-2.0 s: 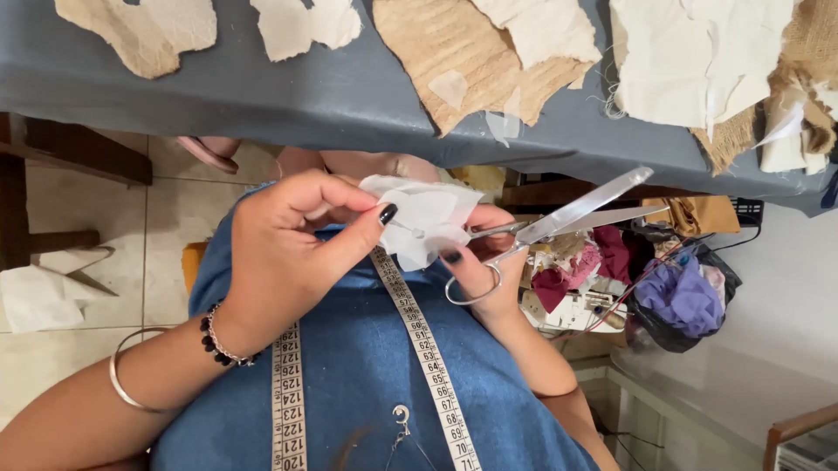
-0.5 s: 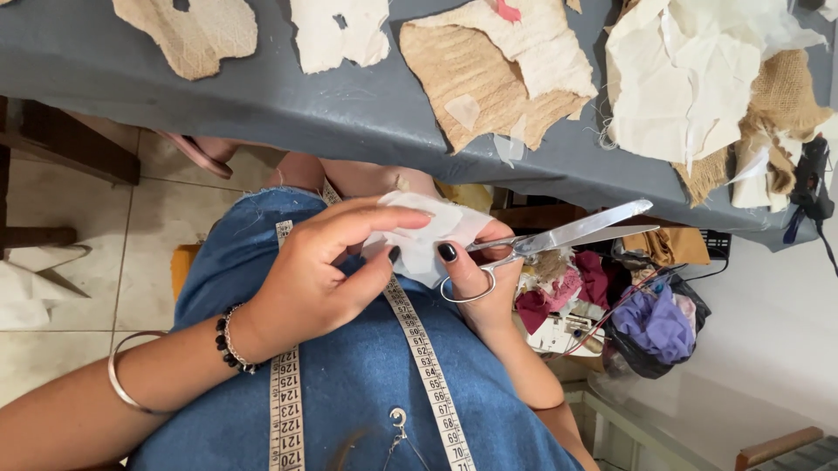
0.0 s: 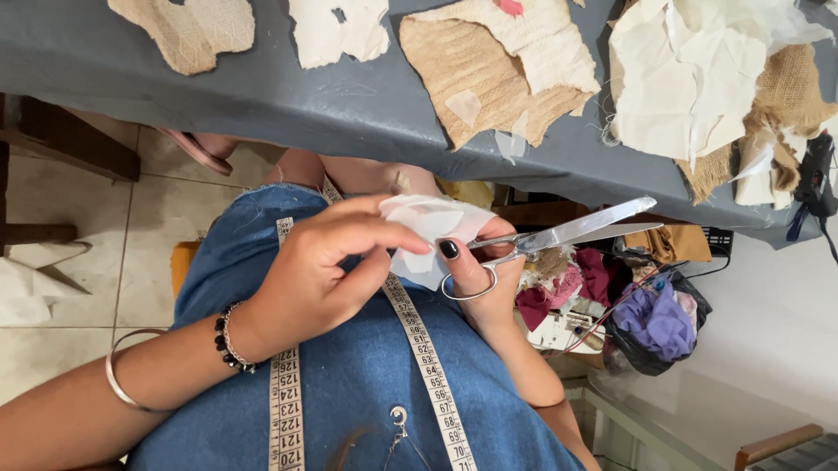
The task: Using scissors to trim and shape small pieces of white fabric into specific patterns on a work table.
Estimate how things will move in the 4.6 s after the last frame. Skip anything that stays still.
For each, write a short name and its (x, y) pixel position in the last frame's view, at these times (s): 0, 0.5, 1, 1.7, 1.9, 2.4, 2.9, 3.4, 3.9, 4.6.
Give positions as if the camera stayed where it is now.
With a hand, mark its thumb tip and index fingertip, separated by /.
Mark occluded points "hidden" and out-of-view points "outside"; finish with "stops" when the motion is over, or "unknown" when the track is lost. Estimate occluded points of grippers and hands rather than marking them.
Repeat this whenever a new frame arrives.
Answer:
silver metal scissors: (534, 242) (533, 241) (535, 233) (432, 238) (431, 239) (443, 241) (438, 232) (433, 232) (435, 229) (426, 228)
sheer white fabric flower piece: (429, 233) (428, 242) (425, 212) (424, 180) (423, 180) (442, 169) (430, 173) (423, 168) (420, 166) (400, 166)
left hand: (384, 246)/(422, 249) (391, 246)/(430, 238) (370, 223)/(411, 206) (356, 190)/(416, 176) (356, 190)/(415, 173) (381, 200)/(430, 166) (365, 192)/(424, 175) (352, 186)/(414, 164) (355, 180)/(416, 163) (341, 181)/(406, 165)
right hand: (449, 242)/(450, 229) (449, 242)/(455, 230) (503, 273)/(462, 240) (424, 318)/(411, 287) (421, 316)/(411, 289) (435, 317)/(411, 284) (424, 311)/(413, 287) (422, 309)/(419, 293) (417, 305)/(423, 294) (412, 308)/(421, 298)

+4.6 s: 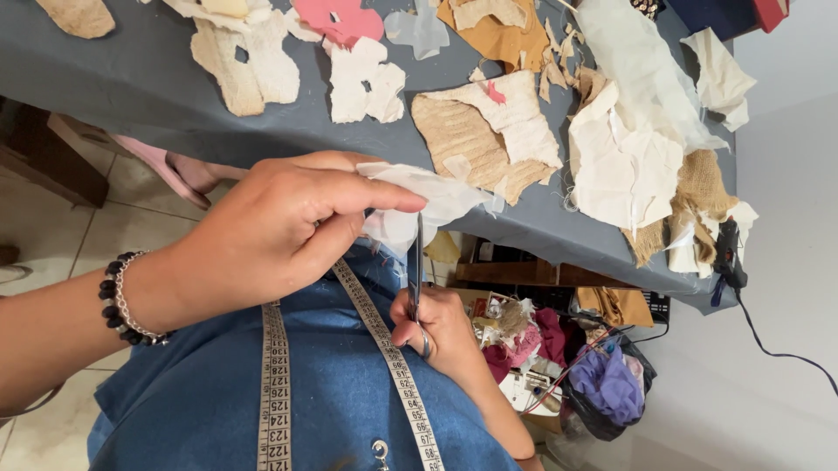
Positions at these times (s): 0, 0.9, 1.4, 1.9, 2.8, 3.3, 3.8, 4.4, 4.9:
silver metal scissors: (416, 264) (465, 268) (464, 270) (465, 272) (465, 267) (466, 266) (459, 268) (454, 268) (447, 269)
sheer white fabric flower piece: (415, 203) (468, 229) (468, 231) (464, 235) (459, 246) (455, 246) (450, 242) (441, 242) (424, 239)
left hand: (365, 211)/(421, 202) (440, 325)/(458, 235) (439, 347)/(452, 241) (430, 349)/(446, 245) (431, 352)/(447, 254) (425, 343)/(442, 253) (420, 329)/(439, 244) (407, 302)/(432, 239) (391, 283)/(413, 238)
right hand: (401, 334)/(405, 331) (472, 329)/(421, 317) (466, 328)/(415, 319) (472, 339)/(419, 323) (463, 334)/(426, 330) (464, 330)/(435, 328) (446, 328)/(429, 320) (438, 331)/(425, 319) (430, 339)/(420, 323)

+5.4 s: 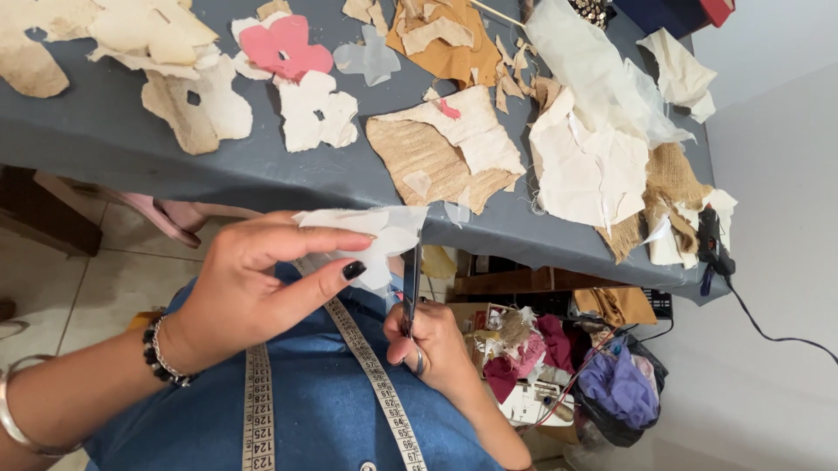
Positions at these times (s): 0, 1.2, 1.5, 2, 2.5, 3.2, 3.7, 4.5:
sheer white fabric flower piece: (373, 243) (371, 232) (372, 225) (359, 229) (362, 246) (361, 246) (353, 251) (337, 260)
left hand: (351, 269)/(365, 242) (343, 245)/(367, 246) (346, 240)/(368, 245) (331, 236)/(359, 239) (310, 235)/(348, 262) (306, 225)/(359, 248) (305, 220)/(362, 249) (297, 233)/(350, 253)
right hand: (397, 352)/(402, 344) (400, 362)/(401, 347) (396, 359)/(403, 346) (395, 360)/(408, 349) (411, 374)/(410, 353) (395, 370)/(411, 347) stops

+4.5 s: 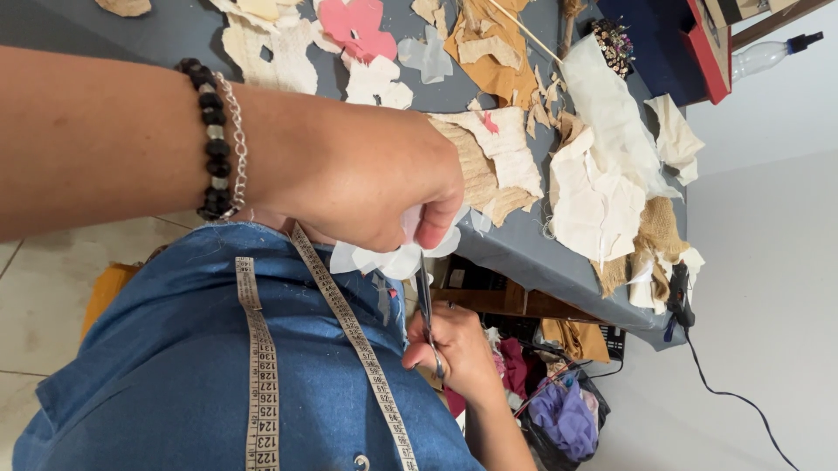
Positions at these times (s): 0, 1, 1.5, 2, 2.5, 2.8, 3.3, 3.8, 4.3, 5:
silver metal scissors: (424, 298) (458, 269) (461, 273) (463, 275) (459, 274) (457, 272) (452, 284) (450, 296) (517, 276) (539, 283)
sheer white fabric flower piece: (403, 246) (456, 264) (457, 271) (450, 276) (445, 279) (441, 282) (432, 279) (430, 274) (421, 288) (445, 267)
left hand: (377, 213)/(411, 242) (419, 264)/(451, 249) (433, 277)/(456, 264) (424, 283)/(442, 264) (415, 282)/(438, 264) (413, 284)/(438, 268) (403, 281)/(436, 268) (403, 274)/(439, 273) (392, 288)/(404, 311) (421, 260)/(446, 258)
right hand: (408, 358)/(419, 347) (455, 344)/(408, 328) (458, 355)/(398, 325) (461, 351)/(398, 325) (451, 346)/(408, 335) (443, 348)/(419, 329) (438, 354)/(430, 331) (437, 355)/(433, 338) (446, 307)/(442, 285) (467, 277)/(461, 273)

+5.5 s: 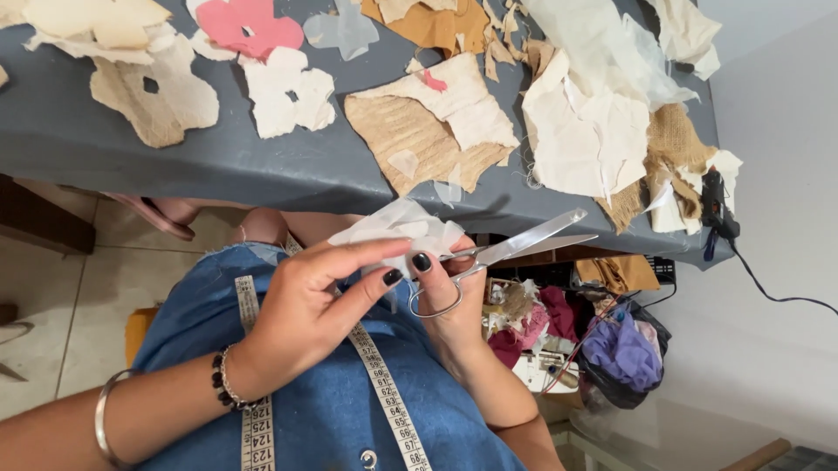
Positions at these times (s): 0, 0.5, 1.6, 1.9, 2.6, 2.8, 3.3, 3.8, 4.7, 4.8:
silver metal scissors: (495, 254) (494, 252) (405, 271) (407, 267) (410, 262) (410, 267) (440, 253) (448, 249) (440, 260) (440, 258)
sheer white fabric flower piece: (403, 235) (398, 241) (395, 202) (394, 204) (391, 209) (391, 209) (424, 224) (422, 220) (393, 214) (392, 212)
left hand: (388, 278)/(407, 245) (385, 266)/(398, 242) (374, 226)/(392, 210) (373, 225)/(388, 209) (370, 227)/(388, 216) (373, 234)/(392, 216) (410, 339)/(431, 226) (410, 341)/(425, 225) (385, 266)/(389, 228) (383, 252)/(388, 220)
right hand: (422, 259)/(430, 239) (425, 262)/(430, 248) (393, 336)/(381, 310) (394, 332)/(381, 307) (394, 322)/(395, 309) (399, 327)/(395, 309) (430, 311)/(413, 301) (441, 311)/(422, 307) (421, 322)/(416, 308) (417, 323)/(416, 311)

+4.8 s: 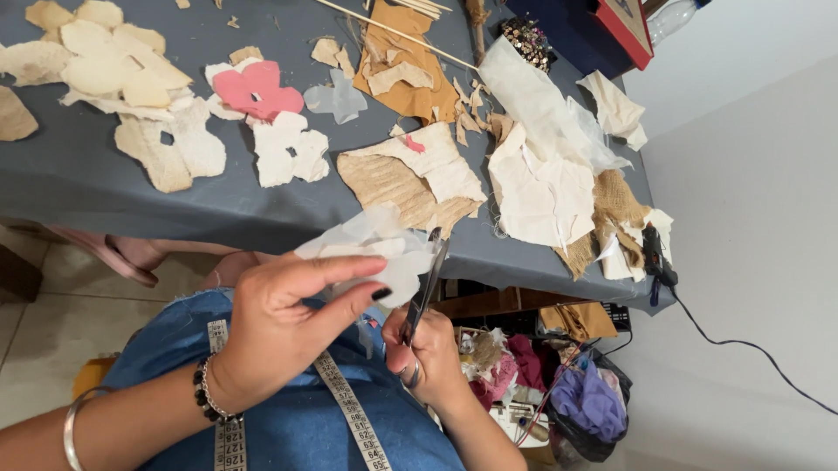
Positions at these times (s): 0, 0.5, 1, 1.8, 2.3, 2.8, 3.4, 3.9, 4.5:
silver metal scissors: (420, 298) (419, 303) (417, 305) (414, 310) (410, 317) (409, 323) (418, 318) (411, 306) (420, 304)
sheer white fabric flower piece: (381, 255) (388, 248) (387, 244) (388, 251) (381, 269) (381, 281) (397, 263) (411, 265) (402, 267)
left hand: (372, 291)/(378, 262) (365, 264)/(383, 250) (364, 255)/(395, 251) (363, 258)/(405, 247) (354, 256)/(413, 263) (361, 278)/(414, 280) (381, 273)/(415, 253) (390, 283)/(408, 255) (382, 281)/(406, 257)
right hand: (402, 358)/(397, 350) (401, 364)/(394, 354) (402, 366)/(397, 350) (397, 369)/(407, 353) (402, 378)/(412, 360) (404, 387)/(418, 362) (417, 375)/(413, 367) (405, 358)/(391, 360) (409, 361)/(403, 355)

